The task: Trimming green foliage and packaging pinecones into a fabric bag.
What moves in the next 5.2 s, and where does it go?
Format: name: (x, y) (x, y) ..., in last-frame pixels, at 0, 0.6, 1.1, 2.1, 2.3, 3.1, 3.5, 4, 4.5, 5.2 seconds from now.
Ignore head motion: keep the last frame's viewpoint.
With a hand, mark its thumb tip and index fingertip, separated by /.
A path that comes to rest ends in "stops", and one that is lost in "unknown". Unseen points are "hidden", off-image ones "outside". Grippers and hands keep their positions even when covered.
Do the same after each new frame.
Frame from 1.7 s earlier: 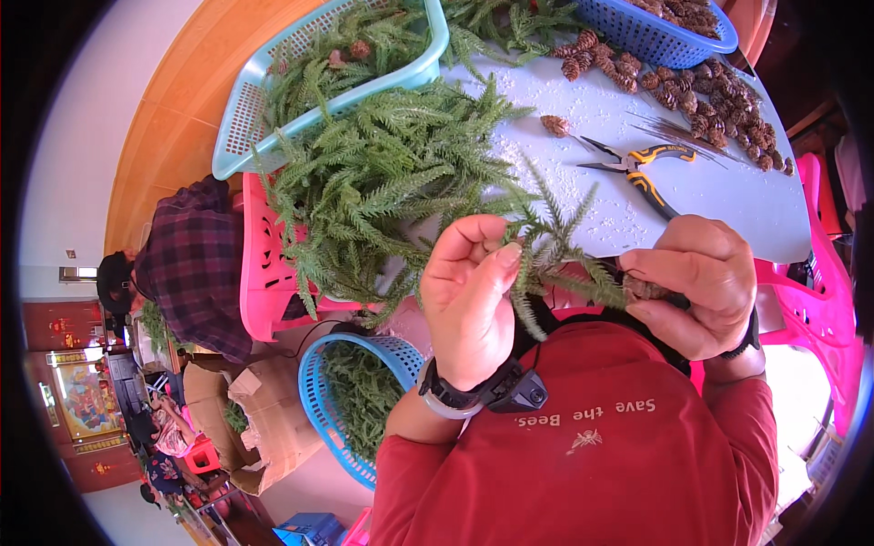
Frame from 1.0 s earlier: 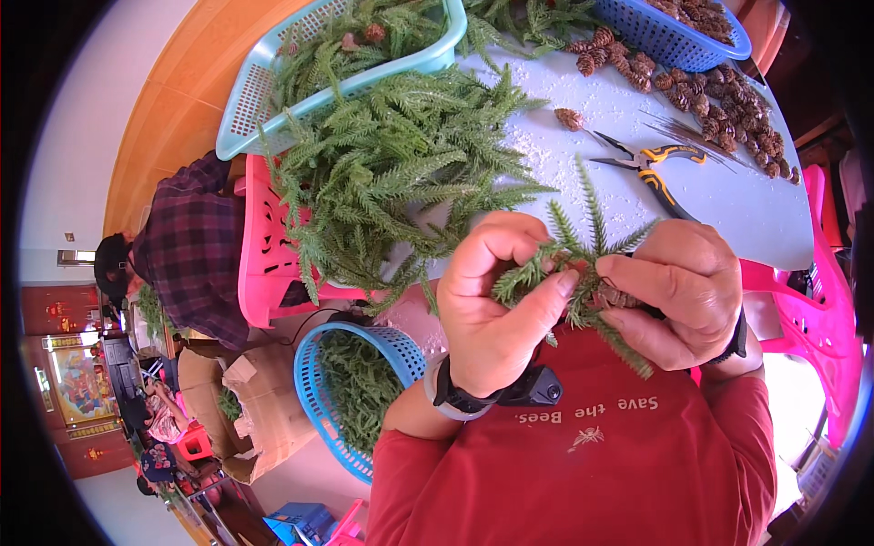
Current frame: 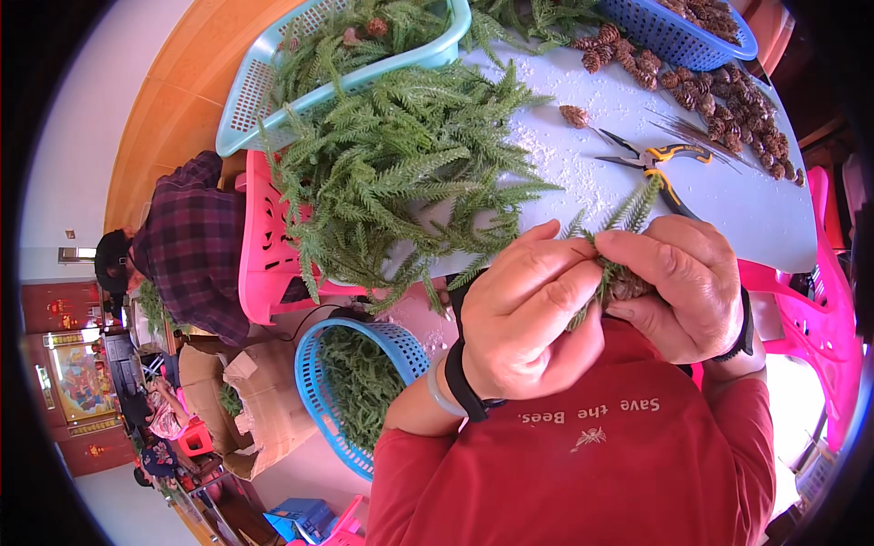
green sprig bundle with pinecone: (612, 270) (599, 268) (589, 278) (567, 302) (566, 322) (564, 354) (561, 369) (553, 376) (557, 370) (542, 247)
yellow and black pliers: (650, 161) (650, 161) (650, 161) (650, 161) (652, 166) (682, 142) (639, 295) (631, 300) (631, 298) (635, 260)
left hand: (594, 294)/(598, 273) (585, 272)/(572, 256) (577, 274)/(568, 259) (560, 292)/(535, 308) (564, 310)/(542, 321) (566, 345)/(539, 341) (573, 349)/(552, 345) (563, 350)/(536, 342) (571, 349)/(537, 340) (572, 271)/(553, 274)
right hand: (611, 308)/(611, 237) (597, 298)/(594, 240) (592, 303)/(587, 243) (664, 217)/(664, 150) (673, 214)/(667, 146) (718, 175)/(701, 120) (680, 305)/(648, 250) (662, 311)/(627, 264) (655, 342)/(630, 264) (655, 317)/(646, 238)

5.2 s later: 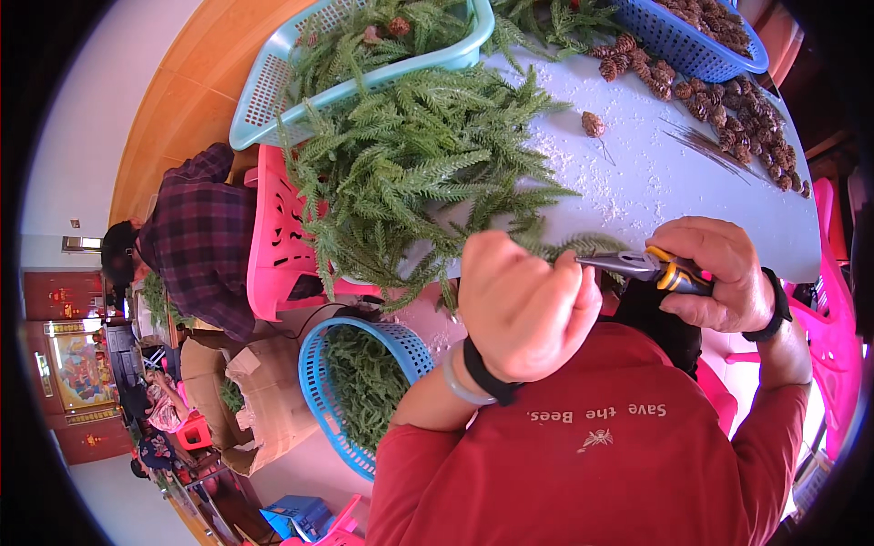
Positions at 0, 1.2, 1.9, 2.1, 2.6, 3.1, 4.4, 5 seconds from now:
green sprig bundle with pinecone: (563, 251) (583, 249) (561, 293) (571, 282) (583, 273) hidden (590, 280) (568, 347)
yellow and black pliers: (653, 266) (655, 265) (654, 283) (646, 273) (656, 261) (650, 254) (653, 268) (658, 292)
left hand: (590, 276)/(572, 279) (590, 277)/(563, 268) (580, 307)/(574, 280) (597, 279)/(558, 262) (609, 278)/(582, 256) (575, 254)/(580, 217) (592, 247)/(582, 238) (601, 312)/(595, 305)
right hand: (667, 323)/(660, 246) (667, 320)/(665, 247) (667, 324)/(668, 254) (655, 328)/(656, 256) (667, 312)/(665, 249) (665, 296)/(664, 236) (660, 317)/(659, 257) (671, 331)/(659, 259)

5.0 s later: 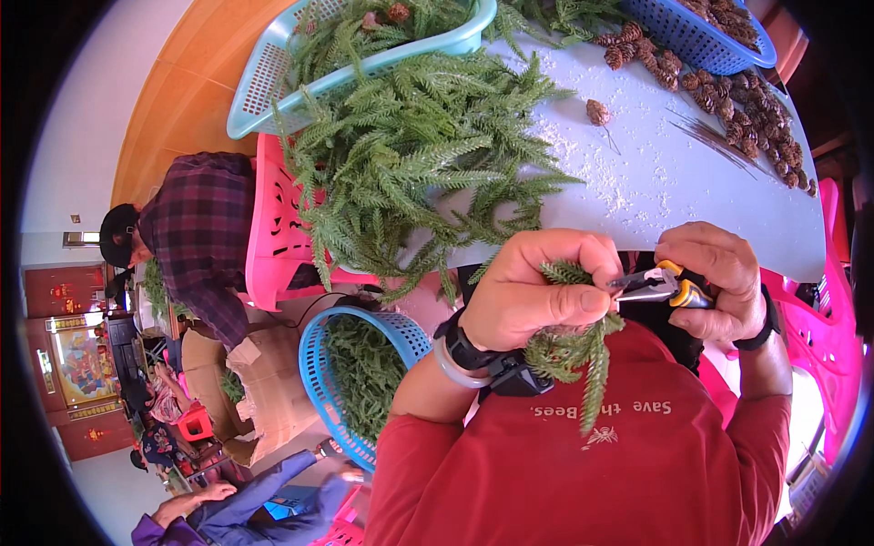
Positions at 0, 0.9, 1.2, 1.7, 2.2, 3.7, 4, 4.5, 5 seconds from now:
green sprig bundle with pinecone: (571, 339) (596, 258) (593, 279) (581, 317) (584, 311) (566, 275) (576, 268) (569, 263) (561, 255)
yellow and black pliers: (664, 284) (657, 282) (656, 275) (662, 274) (657, 269) (625, 260) (628, 257) (614, 248) (619, 248)
left hand: (605, 303)/(599, 296) (582, 256)/(587, 241) (601, 249)/(594, 241) (609, 282)/(599, 271) (610, 275)/(598, 262) (566, 237)/(561, 244) (570, 236)/(567, 241) (570, 224)/(566, 236) (571, 223)/(559, 229)
right hand: (676, 325)/(664, 251) (666, 337)/(662, 273) (663, 326)/(660, 259) (667, 319)/(675, 245) (664, 313)/(671, 241) (633, 294)/(637, 247) (630, 288)/(635, 242) (619, 281)/(623, 237) (622, 282)/(626, 242)

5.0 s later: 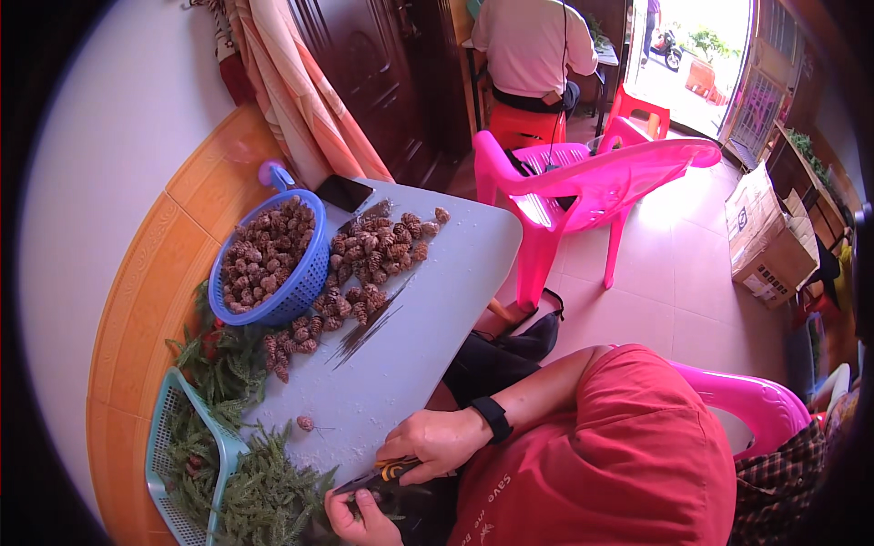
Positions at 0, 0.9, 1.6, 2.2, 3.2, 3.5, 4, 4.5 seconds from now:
green sprig bundle with pinecone: (376, 502) (395, 512) (384, 533) (378, 523) (372, 509) (370, 505) (375, 497) (374, 511)
yellow and black pliers: (384, 472) (391, 445) (386, 449) (364, 447) (366, 448) (369, 443) (384, 441) (385, 446)
left hand: (358, 488)/(360, 493) (367, 497)/(364, 495) (360, 518)/(359, 517) (348, 507)/(351, 506) (350, 499)/(350, 499) (350, 497)/(349, 496) (352, 487)/(345, 482) (360, 500)/(344, 497)
right hand: (408, 481)/(384, 465) (426, 457)/(386, 434) (396, 420)/(363, 442) (374, 427)/(343, 442) (384, 422)/(338, 439) (393, 417)/(341, 437) (418, 435)/(362, 432) (415, 439)/(357, 437)

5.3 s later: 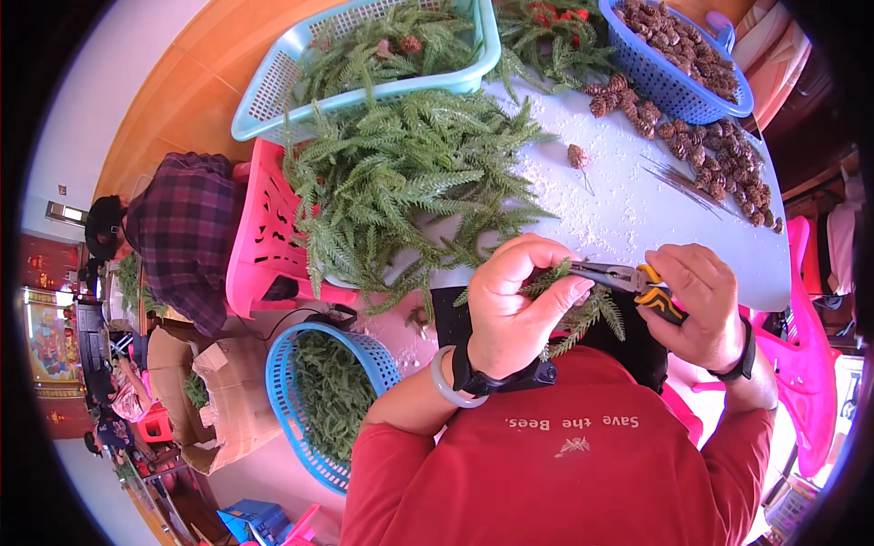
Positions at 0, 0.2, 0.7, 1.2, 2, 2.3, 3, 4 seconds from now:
green sprig bundle with pinecone: (579, 303) (580, 306) (577, 296) (577, 282) hidden hidden hidden hidden
yellow and black pliers: (638, 281) (636, 281) (629, 283) (656, 245) (629, 227) (614, 220) (624, 220) (637, 218)
left hand: (578, 283)/(568, 259) (580, 283)/(566, 259) (585, 275)/(569, 254) (577, 262)/(569, 238) (515, 134)/(488, 72) (586, 298)/(595, 250) (598, 296)/(595, 263) (591, 292)/(591, 267)
right hand: (652, 310)/(654, 255) (647, 307)/(650, 256) (637, 314)/(635, 275) (663, 278)/(668, 237) (643, 257)/(647, 213) (630, 246)/(636, 216) (637, 255)/(643, 212) (582, 175)/(573, 162)

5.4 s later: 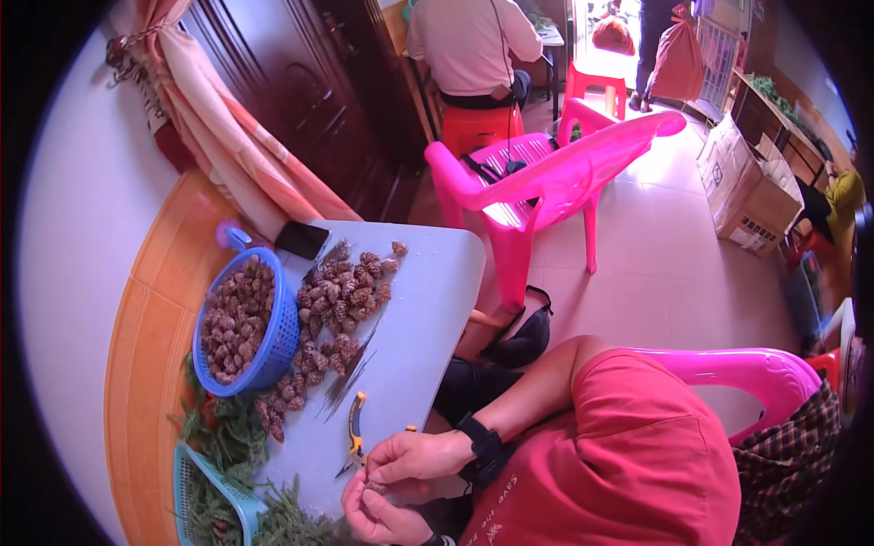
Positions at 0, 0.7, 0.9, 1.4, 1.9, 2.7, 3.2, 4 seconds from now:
single pinecone with wire: (374, 485) (353, 474) (358, 466) (366, 457) (370, 456) (377, 452) (391, 440) hidden
left hand: (364, 487)/(365, 483) (336, 464)/(340, 467) (340, 456)/(346, 461) (351, 442)/(360, 452) (358, 440)/(363, 445) (367, 433)/(370, 436) (385, 422)/(387, 425) (423, 405)/(420, 406)
right hand: (371, 476)/(377, 482) (495, 256)/(496, 250) (603, 128)/(601, 125) (661, 171)/(658, 172) (592, 261)/(593, 263) (613, 300)/(613, 297) (667, 228)/(680, 233) (654, 245)/(666, 243)

